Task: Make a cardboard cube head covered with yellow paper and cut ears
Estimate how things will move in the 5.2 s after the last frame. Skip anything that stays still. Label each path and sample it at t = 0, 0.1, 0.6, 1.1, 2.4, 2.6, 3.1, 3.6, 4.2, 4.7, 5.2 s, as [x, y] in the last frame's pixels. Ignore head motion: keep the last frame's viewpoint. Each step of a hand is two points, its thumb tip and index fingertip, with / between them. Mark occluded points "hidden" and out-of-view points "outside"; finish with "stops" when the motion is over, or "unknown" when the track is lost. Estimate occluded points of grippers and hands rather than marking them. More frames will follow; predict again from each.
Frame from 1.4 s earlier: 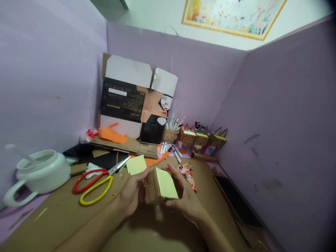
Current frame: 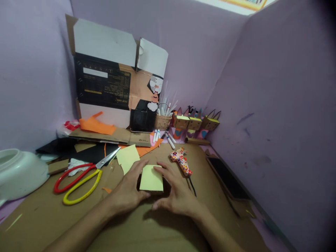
cardboard cube with yellow paper face: [152, 180] [153, 180] [154, 179] [155, 179] [153, 173] [147, 168] [151, 165] [153, 170] [152, 171] [154, 169] [157, 169]
left hand: [151, 191]/[152, 161] [153, 191]/[152, 161] [155, 190]/[153, 164] [154, 189]/[154, 164] [151, 186]/[147, 162] [140, 164]/[141, 155] [149, 175]/[140, 156] [138, 180]/[144, 161] [132, 164]/[130, 161] [145, 171]/[144, 169] [139, 167]/[136, 161]
right hand: [153, 208]/[155, 167] [152, 202]/[155, 170] [154, 195]/[155, 170] [154, 191]/[154, 170] [156, 197]/[162, 158] [164, 179]/[167, 156] [155, 186]/[159, 156] [161, 185]/[158, 164] [174, 177]/[173, 159] [170, 181]/[170, 159] [181, 172]/[184, 155]

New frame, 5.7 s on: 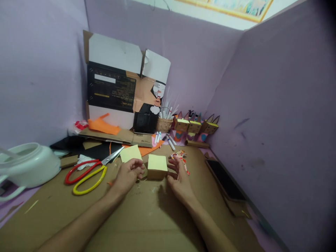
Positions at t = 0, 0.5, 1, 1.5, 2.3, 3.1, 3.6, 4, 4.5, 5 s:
cardboard cube with yellow paper face: [157, 167] [162, 164] [170, 173] [160, 174] [151, 167] [154, 166] [151, 167] [146, 161] [163, 165] [160, 167]
left hand: [144, 168]/[144, 165] [153, 189]/[165, 175] [139, 171]/[146, 174] [131, 182]/[130, 190] [152, 169]/[146, 155] [151, 169]/[153, 159] [147, 161]/[149, 163] [151, 167]/[137, 152] [154, 189]/[155, 165] [140, 159]/[140, 155]
right hand: [167, 176]/[171, 158] [167, 171]/[171, 157] [183, 191]/[173, 155] [164, 188]/[166, 158] [163, 172]/[165, 157] [164, 169]/[162, 160] [168, 165]/[160, 161] [164, 172]/[163, 160] [161, 177]/[171, 155] [168, 168]/[165, 161]

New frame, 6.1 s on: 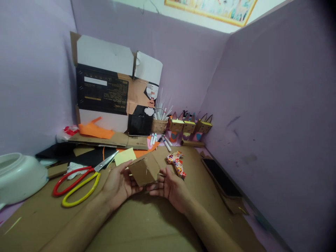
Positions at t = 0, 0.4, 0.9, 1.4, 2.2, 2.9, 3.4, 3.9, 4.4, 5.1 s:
cardboard cube with yellow paper face: [145, 171] [149, 171] [154, 176] [152, 178] [151, 183] [150, 175] [148, 171] [149, 166] [157, 175] [152, 173]
left hand: [135, 161]/[142, 166] [140, 164]/[147, 168] [145, 171]/[150, 169] [149, 192]/[146, 160] [148, 199]/[150, 166] [146, 182]/[144, 162] [145, 181]/[141, 157] [149, 178]/[140, 151] [145, 171]/[142, 158] [145, 173]/[145, 158]
right hand: [165, 164]/[156, 173] [155, 178]/[165, 160] [168, 171]/[166, 178] [152, 193]/[157, 161] [148, 206]/[153, 165] [156, 189]/[157, 163] [159, 182]/[156, 172] [155, 183]/[159, 165] [171, 169]/[156, 166] [164, 169]/[161, 165]

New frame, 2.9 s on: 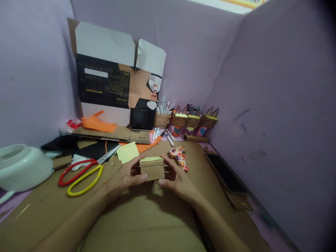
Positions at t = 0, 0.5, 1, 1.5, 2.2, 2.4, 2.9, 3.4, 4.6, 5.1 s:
cardboard cube with yellow paper face: [152, 169] [150, 164] [151, 160] [159, 169] [154, 167] [154, 167] [153, 166] [161, 161] [154, 165] [148, 156]
left hand: [148, 175]/[146, 156] [147, 175]/[143, 151] [151, 172]/[142, 145] [146, 164]/[144, 152] [146, 166]/[147, 152] [149, 174]/[151, 153] [150, 178]/[153, 154] [149, 170]/[146, 154] [148, 172]/[151, 153] [141, 158]/[146, 155]
right hand: [157, 183]/[159, 157] [161, 176]/[158, 165] [157, 177]/[161, 159] [173, 163]/[158, 160] [166, 163]/[163, 159] [167, 162]/[163, 159] [163, 167]/[163, 160] [159, 171]/[171, 152] [163, 171]/[164, 155] unknown

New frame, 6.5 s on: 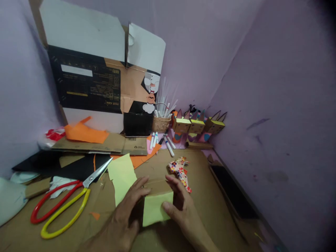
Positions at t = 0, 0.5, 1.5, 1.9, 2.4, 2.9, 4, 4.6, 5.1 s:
cardboard cube with yellow paper face: [158, 203] [153, 195] [153, 196] [153, 198] [154, 197] [144, 197] [149, 200] [149, 200] [145, 196]
left hand: [143, 218]/[149, 189] [146, 206]/[147, 181] [144, 207]/[145, 182] [144, 210]/[146, 184] [148, 213]/[148, 185] unknown
right hand: [167, 203]/[167, 177] [157, 211]/[159, 181] [158, 211]/[160, 181] [156, 215]/[163, 181] [157, 210]/[160, 183] [164, 194]/[156, 184] [160, 206]/[156, 190] [161, 208]/[157, 189] [164, 201]/[164, 186]

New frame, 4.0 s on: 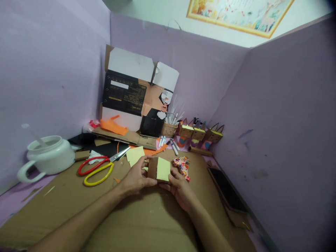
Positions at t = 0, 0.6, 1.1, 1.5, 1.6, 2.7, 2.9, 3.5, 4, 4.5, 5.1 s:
cardboard cube with yellow paper face: [159, 170] [159, 170] [156, 169] [153, 165] [153, 165] [155, 168] [155, 168] [160, 176] [158, 172] [159, 172] [160, 166]
left hand: [158, 182]/[153, 159] [153, 165]/[153, 158] [153, 165]/[149, 158] [150, 163]/[145, 156] [151, 165]/[144, 153] [151, 176]/[150, 162] [152, 175]/[150, 161] [153, 164]/[154, 169] [157, 172]/[154, 164] [158, 171]/[154, 163] [156, 171]/[151, 157]
right hand: [167, 174]/[164, 167] [167, 175]/[165, 166] [170, 171]/[170, 166] [194, 163]/[196, 162] [192, 164]/[194, 164] [182, 169]/[184, 167] [182, 169]/[185, 167] [161, 182]/[165, 163] [175, 167]/[167, 164] [171, 169]/[170, 174] [181, 164]/[175, 167]

